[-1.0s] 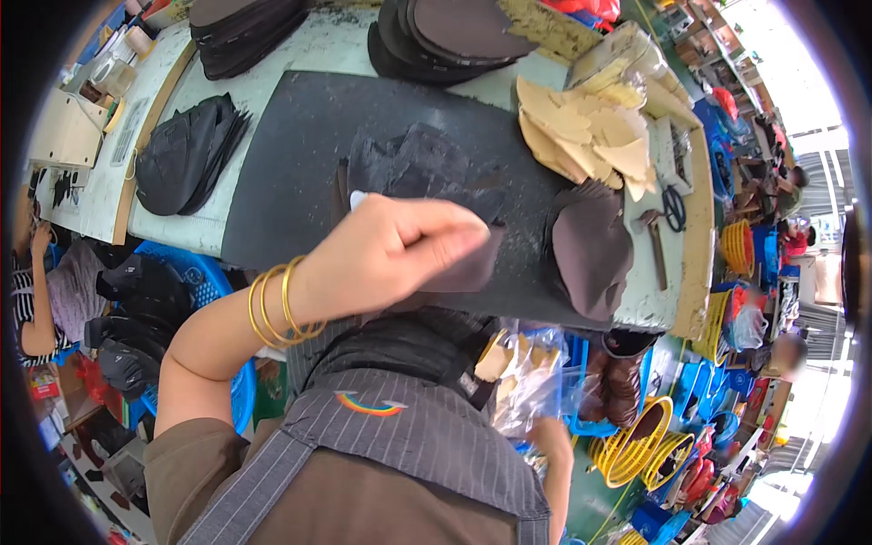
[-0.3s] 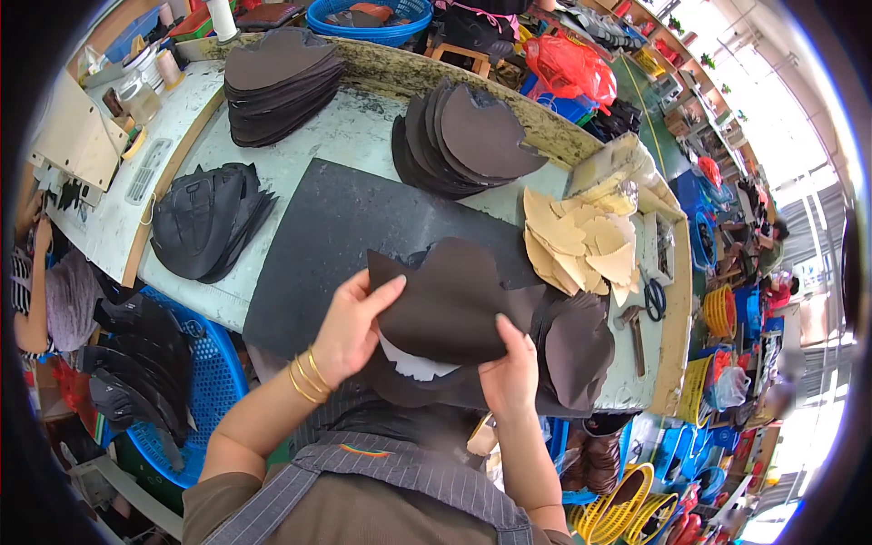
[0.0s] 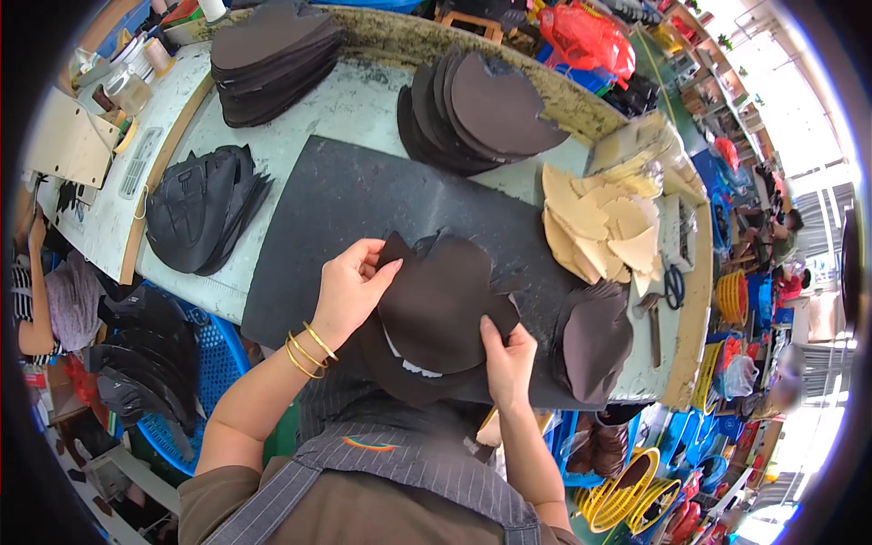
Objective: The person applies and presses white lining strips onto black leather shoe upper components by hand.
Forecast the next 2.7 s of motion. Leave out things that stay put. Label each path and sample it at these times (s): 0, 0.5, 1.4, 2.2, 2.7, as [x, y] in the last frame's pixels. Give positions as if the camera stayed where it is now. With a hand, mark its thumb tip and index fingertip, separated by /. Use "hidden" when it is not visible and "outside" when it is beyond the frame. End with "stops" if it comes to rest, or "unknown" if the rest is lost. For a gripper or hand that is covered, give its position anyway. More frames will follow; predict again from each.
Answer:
left hand: [396, 266]/[393, 254] [408, 290]/[402, 254] [412, 332]/[420, 287] [388, 296]/[385, 263] [398, 288]/[374, 249]
right hand: [485, 320]/[479, 314] [487, 319]/[484, 310] [480, 312]/[496, 291] [423, 322]/[420, 277] [426, 419]/[431, 356]

